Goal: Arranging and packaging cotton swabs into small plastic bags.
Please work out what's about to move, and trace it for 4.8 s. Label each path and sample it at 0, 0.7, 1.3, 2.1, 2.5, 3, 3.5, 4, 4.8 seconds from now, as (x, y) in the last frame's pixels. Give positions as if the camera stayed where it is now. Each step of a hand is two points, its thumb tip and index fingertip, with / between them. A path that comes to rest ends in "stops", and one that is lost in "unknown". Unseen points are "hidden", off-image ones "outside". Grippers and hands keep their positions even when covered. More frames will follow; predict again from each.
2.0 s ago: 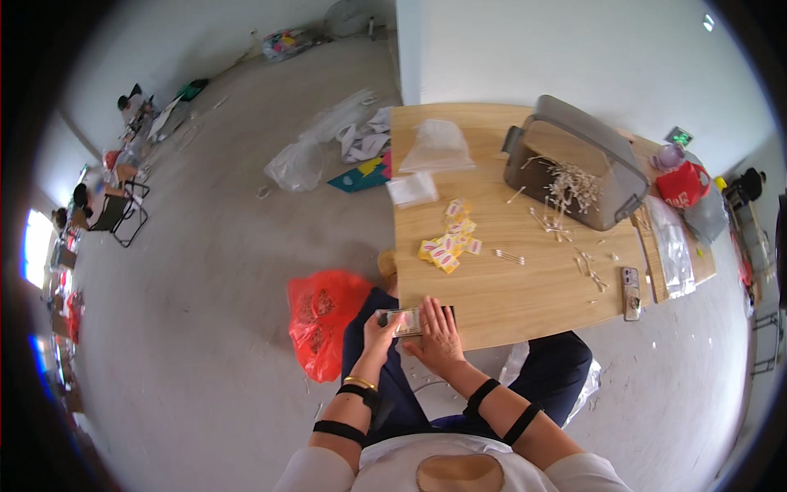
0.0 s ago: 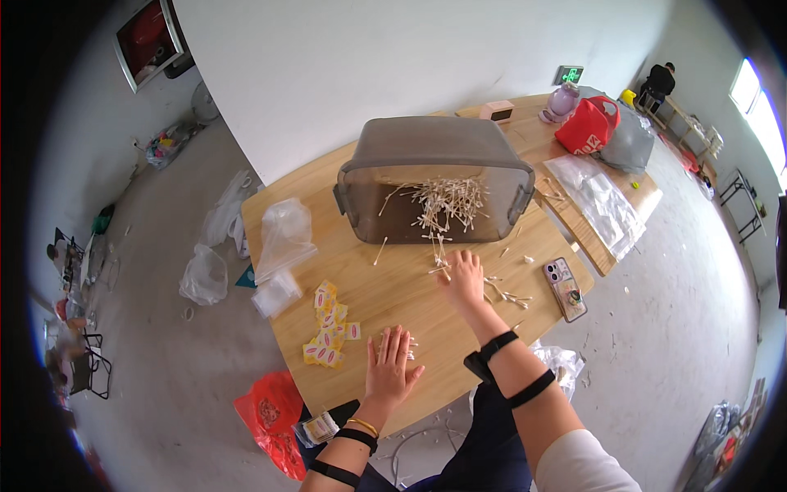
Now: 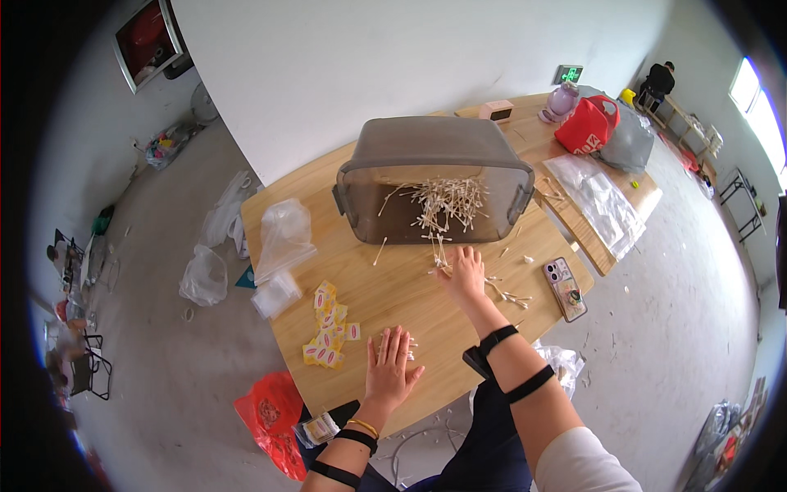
bunch of cotton swabs: (440, 263) (408, 354) (410, 361) (407, 367) (412, 365) (419, 375) (418, 369) (416, 363) (420, 358)
left hand: (422, 370)/(405, 334) (417, 377)/(393, 343) (418, 380)/(394, 346) (418, 381)/(394, 347) (418, 381)/(393, 348) (419, 389)/(396, 354) unknown
right hand: (432, 274)/(444, 263) (404, 346)/(403, 333) (442, 340)/(440, 336) (410, 343)/(403, 335) (444, 342)/(439, 328) (439, 345)/(435, 330) stops

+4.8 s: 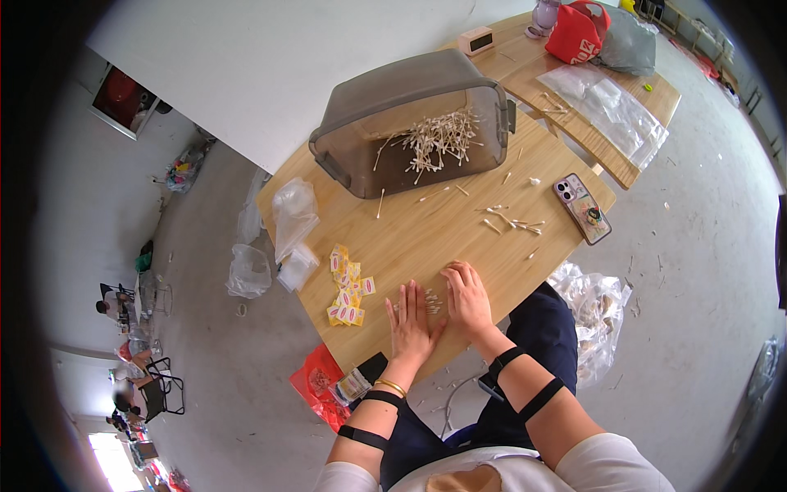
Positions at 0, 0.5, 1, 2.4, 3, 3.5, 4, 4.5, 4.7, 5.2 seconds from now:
single cotton swab: (379, 204) (379, 204) (379, 204) (379, 204) (379, 204) (399, 218) (426, 286) (424, 290) (424, 290) (425, 248)
right hand: (450, 287)/(446, 272) (451, 285)/(447, 272) (453, 284)/(449, 271) (436, 271)/(433, 255) (426, 272)/(421, 269) (407, 218)/(402, 216) (448, 287)/(440, 282) (445, 291)/(433, 283) (448, 298)/(433, 289) (460, 300)/(450, 277)

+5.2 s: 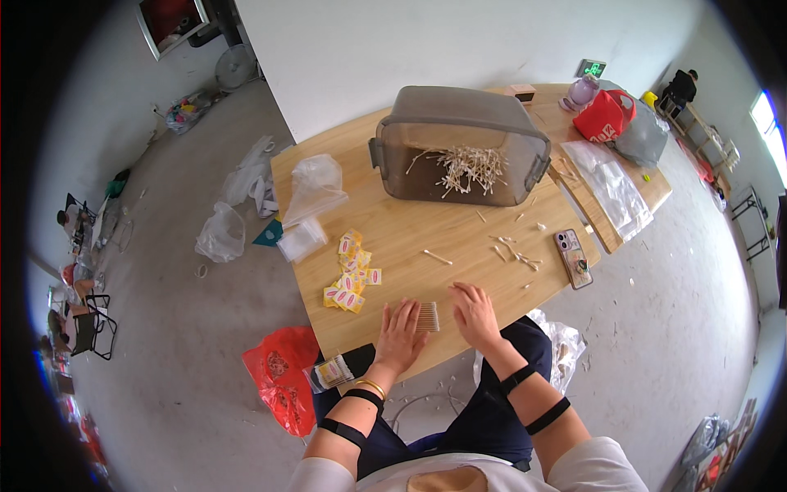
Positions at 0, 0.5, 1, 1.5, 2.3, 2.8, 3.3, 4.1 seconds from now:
small clear labelled swab bag: (328, 373) (328, 373) (328, 373) (328, 373) (338, 368) (340, 369) (343, 366) (327, 374)
bunch of cotton swabs: (424, 317) (420, 315) (420, 320) (418, 321) (361, 358) (342, 368) (342, 368) (329, 373)
left hand: (427, 333)/(417, 303) (424, 332)/(411, 301) (420, 336)/(402, 303) (428, 335)/(403, 301) (316, 352)/(322, 364) (312, 349)/(332, 362) (316, 352)/(326, 369) (400, 340)/(388, 317)
right hand: (455, 311)/(451, 288) (424, 331)/(430, 298) (429, 331)/(437, 293) (416, 336)/(429, 299) (374, 368)/(368, 334) (353, 384)/(348, 344) (353, 385)/(353, 341) (451, 280)/(459, 256)

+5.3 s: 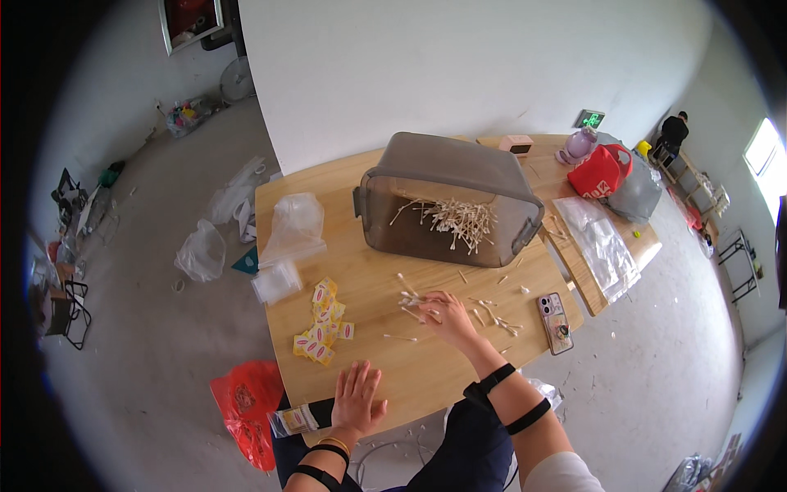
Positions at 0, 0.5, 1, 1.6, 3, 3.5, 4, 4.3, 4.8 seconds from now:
bunch of cotton swabs: (414, 303) (406, 315) (402, 346) (410, 347) (404, 367) (401, 360) (419, 348) (412, 345) (400, 364)
left hand: (383, 404)/(378, 371) (386, 403)/(379, 373) (386, 402)/(376, 371) (398, 359)/(392, 326) (393, 368)/(392, 341) (391, 362)/(394, 342) (386, 359)/(387, 358) (390, 376)/(391, 372) (393, 377)/(394, 349)
right hand: (423, 317)/(423, 302) (398, 321)/(405, 297) (407, 355)/(410, 330) (431, 356)/(431, 339) (424, 341)/(419, 331) (401, 376)/(418, 359) (437, 358)/(438, 352) (426, 348)/(426, 340) (429, 358)/(426, 346)

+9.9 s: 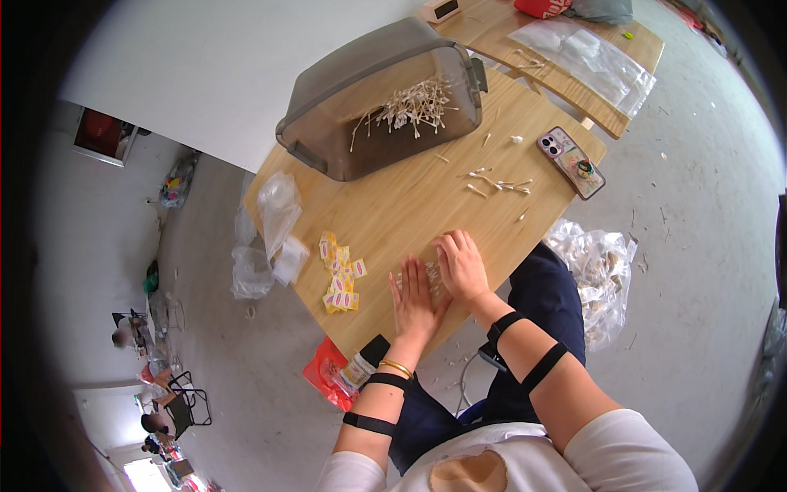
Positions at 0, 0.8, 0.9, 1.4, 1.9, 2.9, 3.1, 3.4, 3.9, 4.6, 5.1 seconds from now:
bunch of cotton swabs: (428, 278) (420, 282) (408, 281) (425, 281) (424, 281) stops
left hand: (451, 294)/(415, 260) (416, 284)/(385, 263) (414, 283)/(386, 262) (448, 297)/(412, 268) unknown
right hand: (441, 251)/(437, 244) (432, 255)/(428, 245) (415, 267)/(408, 256) (463, 250)/(455, 239) (458, 251)/(455, 239) stops

